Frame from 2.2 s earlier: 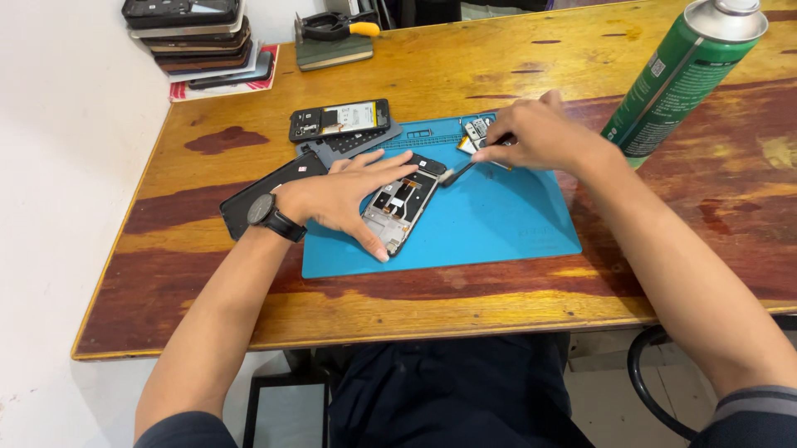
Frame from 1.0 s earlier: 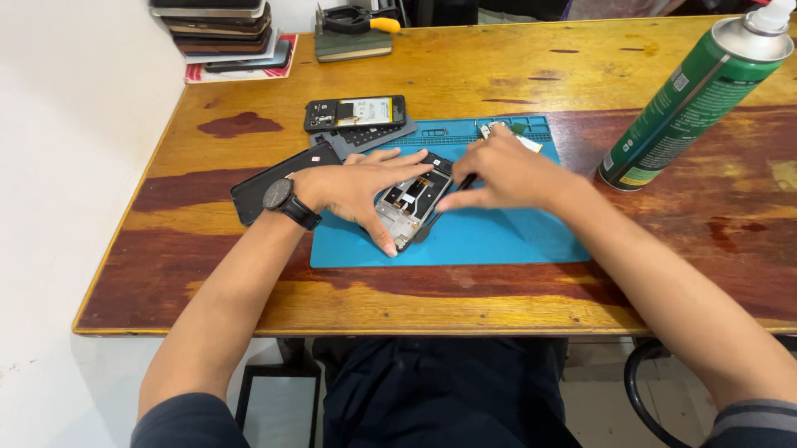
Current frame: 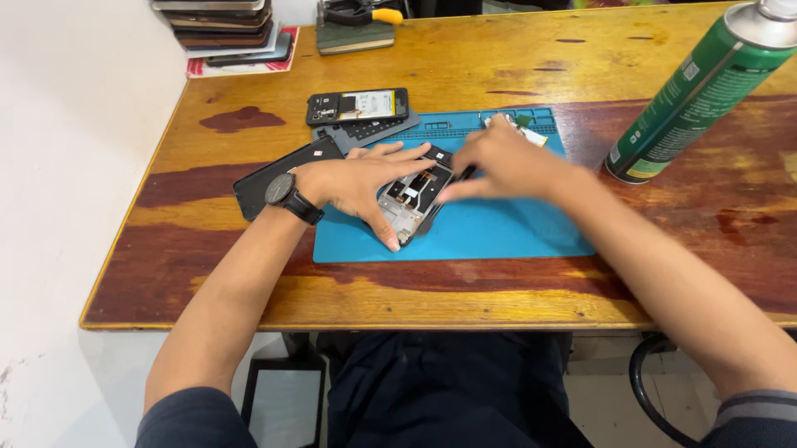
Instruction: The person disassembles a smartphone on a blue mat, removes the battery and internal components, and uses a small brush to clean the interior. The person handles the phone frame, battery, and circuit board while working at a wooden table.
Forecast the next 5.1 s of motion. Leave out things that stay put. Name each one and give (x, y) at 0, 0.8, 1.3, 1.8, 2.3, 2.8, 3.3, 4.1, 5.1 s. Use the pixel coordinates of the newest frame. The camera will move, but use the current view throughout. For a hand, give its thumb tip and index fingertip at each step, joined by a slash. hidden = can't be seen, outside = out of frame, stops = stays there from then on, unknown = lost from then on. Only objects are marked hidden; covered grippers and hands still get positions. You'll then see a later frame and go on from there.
small black brush: (463, 178) (488, 157) (521, 121) (529, 129) (519, 150) (509, 159) stops
left hand: (385, 256)/(430, 165) (385, 255)/(431, 158) (387, 254)/(434, 158) (432, 214)/(441, 139) (409, 219)/(422, 165) (408, 220)/(426, 168) (408, 222)/(430, 173) (402, 223)/(424, 173) (384, 229)/(435, 186)
right hand: (449, 210)/(466, 185) (464, 182)/(483, 155) (500, 137)/(532, 118) (509, 146)/(540, 124) (501, 182)/(528, 148) (491, 200)/(523, 157) (475, 196)/(512, 158) (481, 198)/(514, 158) (484, 204)/(517, 159)

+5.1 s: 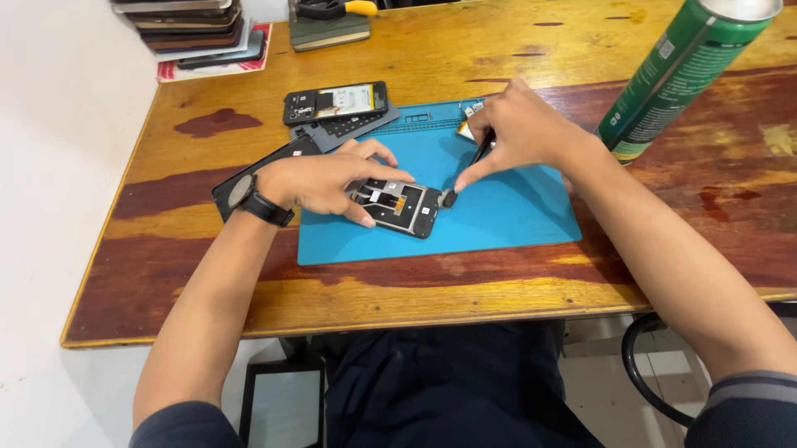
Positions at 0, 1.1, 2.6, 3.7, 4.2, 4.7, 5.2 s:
opened smartphone frame: (387, 202) (384, 203) (408, 192) stops
small black brush: (482, 151) (438, 200) (451, 170) (471, 172) (450, 169) (448, 173) (488, 168)
left hand: (365, 231)/(413, 183) (361, 232)/(410, 187) (365, 229)/(378, 171) stops
right hand: (464, 197)/(495, 150) (432, 246)/(449, 194) (424, 197)/(469, 167) (454, 209)/(497, 177) (436, 213)/(466, 165) (425, 210)/(469, 168) (474, 194)/(518, 161)

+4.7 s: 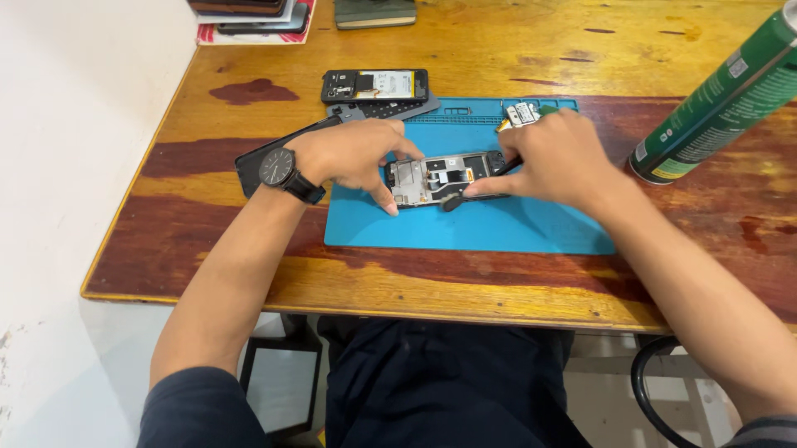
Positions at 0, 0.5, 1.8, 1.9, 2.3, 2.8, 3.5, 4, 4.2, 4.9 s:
opened smartphone frame: (447, 178) (451, 178) (454, 192) (455, 193) (457, 193) (456, 193) (457, 187) (458, 186) (459, 183) (464, 175)
small black brush: (504, 168) (543, 169) (525, 140) (532, 137) (560, 134) stops
left hand: (388, 216)/(420, 158) (392, 216)/(425, 157) (418, 222)/(422, 163) (416, 223)/(421, 165) (418, 221)/(421, 160) (419, 221)/(429, 166) (419, 207)/(440, 150) (420, 204)/(444, 149) (423, 200)/(444, 144) (440, 189)/(457, 121)
right hand: (468, 202)/(519, 166) (518, 193)/(567, 167) (538, 167)/(538, 153) (534, 156)/(532, 139) (513, 150)/(499, 143) (506, 154)/(497, 156) (504, 154)/(498, 149) (509, 151)/(500, 148) stops

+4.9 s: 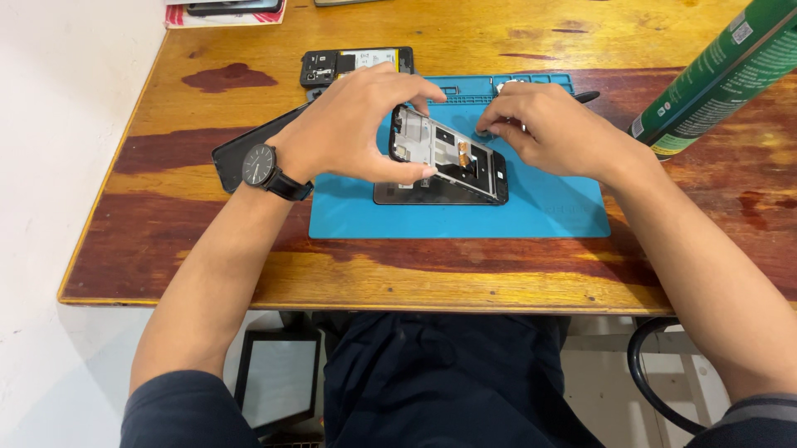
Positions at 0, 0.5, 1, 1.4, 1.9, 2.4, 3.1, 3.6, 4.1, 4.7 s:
opened smartphone frame: (448, 157) (444, 174) (445, 177) (444, 177) (445, 178) (445, 182) (429, 183) (430, 181) (435, 186) (435, 186)
left hand: (424, 173)/(438, 99) (404, 204)/(422, 140) (404, 209)/(419, 145) (404, 208)/(412, 150) (407, 212)/(414, 151) (408, 219)/(416, 153) (397, 223)/(409, 151) (399, 221)/(410, 149) (391, 222)/(408, 151) (369, 222)/(384, 157)
right hand: (496, 128)/(484, 125) (493, 137)/(483, 126) (488, 152)/(475, 131) (487, 149)/(474, 135) (468, 151)/(462, 140) (470, 163)/(457, 154) (465, 159)/(468, 143) (467, 160)/(469, 146) (460, 151)/(466, 141) (450, 164)/(460, 162)

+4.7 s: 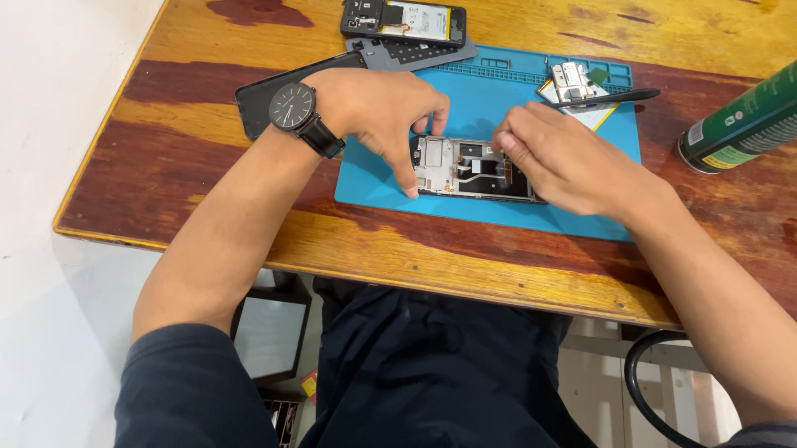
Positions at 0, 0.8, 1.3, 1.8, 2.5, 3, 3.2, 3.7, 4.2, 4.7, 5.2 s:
opened smartphone frame: (478, 168) (491, 172) (497, 104) (491, 119) (489, 118) (493, 118) (494, 115) (495, 114) (498, 119) (498, 118) (492, 118)
left hand: (403, 197)/(426, 129) (445, 167)/(459, 122) (502, 63)/(501, 53) (500, 69)/(508, 60) (504, 71)/(515, 55) (506, 76)/(515, 57) (505, 73)/(515, 49) (506, 67)/(517, 51) (512, 82)/(524, 61) (511, 78)/(524, 60) (502, 72)/(514, 56)
right hand: (501, 146)/(511, 146) (492, 213)/(526, 137) (487, 134)/(555, 109) (507, 132)/(549, 121) (561, 79)/(561, 45) (548, 94)/(547, 62) (538, 103)/(543, 67) (533, 111)/(535, 73) (535, 102)/(543, 67) (535, 103)/(541, 68) (530, 105)/(534, 77)

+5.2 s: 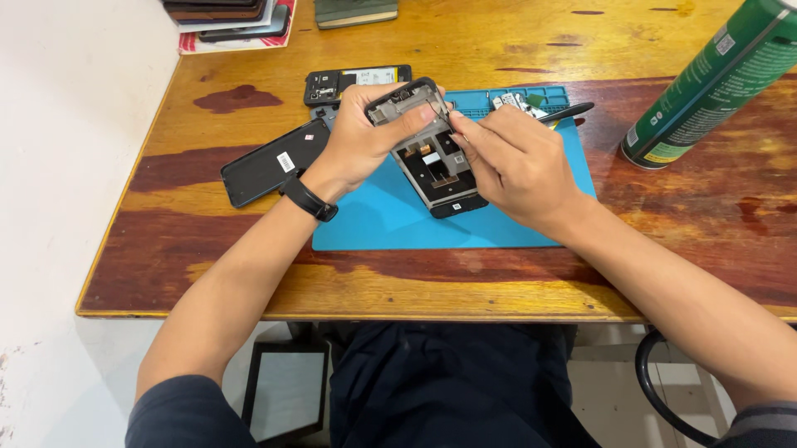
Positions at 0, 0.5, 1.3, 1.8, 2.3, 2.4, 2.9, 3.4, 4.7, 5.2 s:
left hand: (430, 114)/(441, 98) (442, 128)/(451, 116) (426, 105)/(437, 100) (408, 99)/(415, 86) (420, 111)/(429, 96) (427, 116)/(434, 105) (423, 116)/(430, 102) (430, 119)/(436, 106) (442, 138)/(444, 124) (414, 107)/(419, 98)
right hand: (459, 137)/(451, 115) (458, 134)/(453, 105) (459, 133)/(450, 114) (455, 159)/(445, 135) (461, 151)/(441, 123) (459, 150)/(444, 120) (461, 142)/(444, 118) (460, 143)/(446, 115) (465, 133)/(453, 107) (459, 142)/(446, 125)

